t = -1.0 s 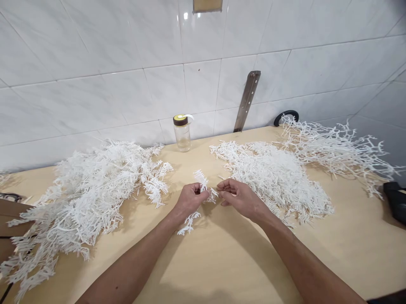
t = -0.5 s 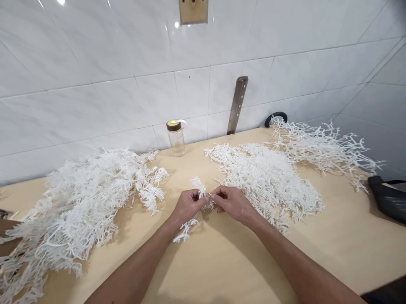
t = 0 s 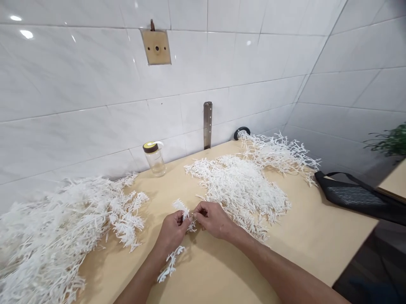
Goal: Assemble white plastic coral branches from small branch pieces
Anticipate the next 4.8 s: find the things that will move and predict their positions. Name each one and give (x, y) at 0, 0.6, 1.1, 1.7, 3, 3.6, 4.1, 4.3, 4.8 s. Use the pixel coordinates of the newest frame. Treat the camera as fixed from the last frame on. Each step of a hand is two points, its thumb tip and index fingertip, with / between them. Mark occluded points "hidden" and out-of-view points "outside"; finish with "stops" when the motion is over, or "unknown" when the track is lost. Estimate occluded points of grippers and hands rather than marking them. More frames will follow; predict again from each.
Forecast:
left hand: (194, 217)/(185, 225) (196, 219)/(187, 227) (196, 221)/(189, 229) (194, 223)/(189, 231) (196, 219)/(192, 225) (191, 225)/(188, 230) (191, 223)/(192, 224) stops
right hand: (196, 215)/(195, 219) (196, 216)/(196, 219) (196, 216)/(196, 218) (202, 209)/(201, 213) (199, 216)/(197, 219) (203, 210)/(201, 215) (217, 195)/(216, 195) (197, 216)/(198, 220) (200, 220)/(198, 224)

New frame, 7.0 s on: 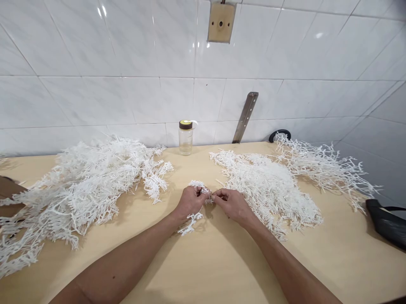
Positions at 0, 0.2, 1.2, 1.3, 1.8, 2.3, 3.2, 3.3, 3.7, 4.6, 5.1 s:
right hand: (214, 196)/(212, 201) (215, 198)/(211, 201) (213, 194)/(212, 200) (213, 194)/(211, 200) (218, 195)/(216, 199) (263, 176)/(262, 173) (216, 197)/(212, 199) (215, 197)/(211, 200) (214, 199)/(213, 202) (218, 192)/(216, 196) (218, 200)/(217, 204)

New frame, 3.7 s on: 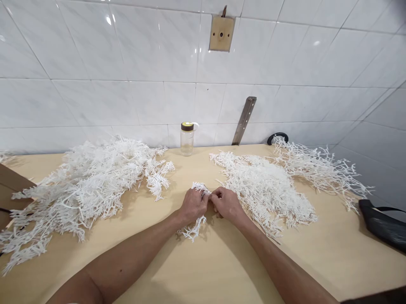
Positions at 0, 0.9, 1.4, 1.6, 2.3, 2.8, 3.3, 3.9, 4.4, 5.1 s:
left hand: (207, 195)/(205, 204) (211, 193)/(211, 198) (212, 194)/(211, 197) (214, 192)/(209, 197) (217, 197)/(215, 197) (215, 199)/(216, 190) (217, 198)/(218, 197) (216, 197)/(213, 195) (215, 196)/(210, 197) (221, 195)/(209, 198)
right hand: (214, 197)/(213, 200) (218, 190)/(216, 194) (217, 197)/(216, 202) (217, 197)/(217, 201) (234, 183)/(233, 185) (237, 180)/(235, 177) (216, 191)/(213, 193) (218, 187)/(221, 195) stops

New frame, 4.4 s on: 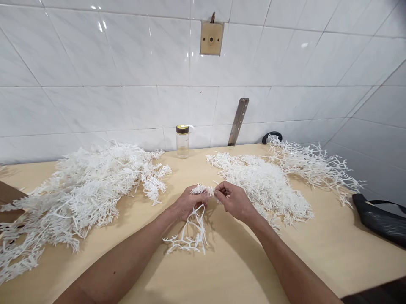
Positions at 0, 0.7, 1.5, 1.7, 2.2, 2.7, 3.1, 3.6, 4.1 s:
white plastic coral branch: (195, 217) (197, 215) (198, 217) (201, 216) (203, 217) (205, 219) (199, 213) stops
left hand: (213, 198)/(207, 199) (218, 197)/(206, 200) (216, 195)/(209, 199) (213, 191)/(208, 194) (216, 193)/(212, 194) (215, 193)/(212, 193) (213, 190)/(205, 197) stops

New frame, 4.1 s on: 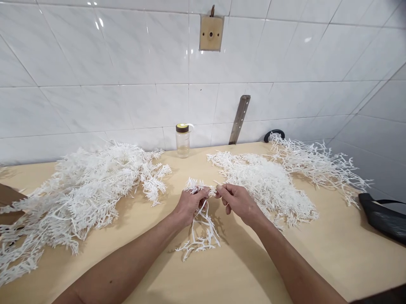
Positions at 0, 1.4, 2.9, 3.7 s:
right hand: (218, 186)/(219, 198) (216, 194)/(212, 196) (218, 191)/(216, 194) (238, 181)/(239, 183)

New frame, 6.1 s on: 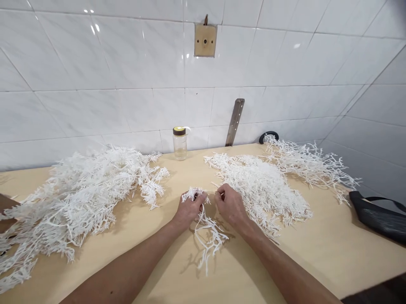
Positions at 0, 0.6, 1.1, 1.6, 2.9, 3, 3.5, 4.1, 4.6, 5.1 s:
white plastic coral branch: (204, 224) (200, 219) stops
left hand: (207, 194)/(202, 204) (207, 188)/(200, 200) (209, 189)/(200, 203) (209, 192)/(202, 203) (210, 194)/(205, 197) (212, 194)/(208, 195) (209, 195)/(204, 204) (214, 195)/(203, 204) (211, 193)/(200, 202) (209, 192)/(201, 201)
right hand: (218, 194)/(219, 197) (208, 194)/(210, 201) (208, 195)/(209, 199) (209, 197)/(207, 201) (209, 194)/(209, 198) (210, 193)/(210, 198) (216, 187)/(220, 199) (214, 187)/(217, 197) (209, 194)/(213, 202) (210, 195)/(211, 199)

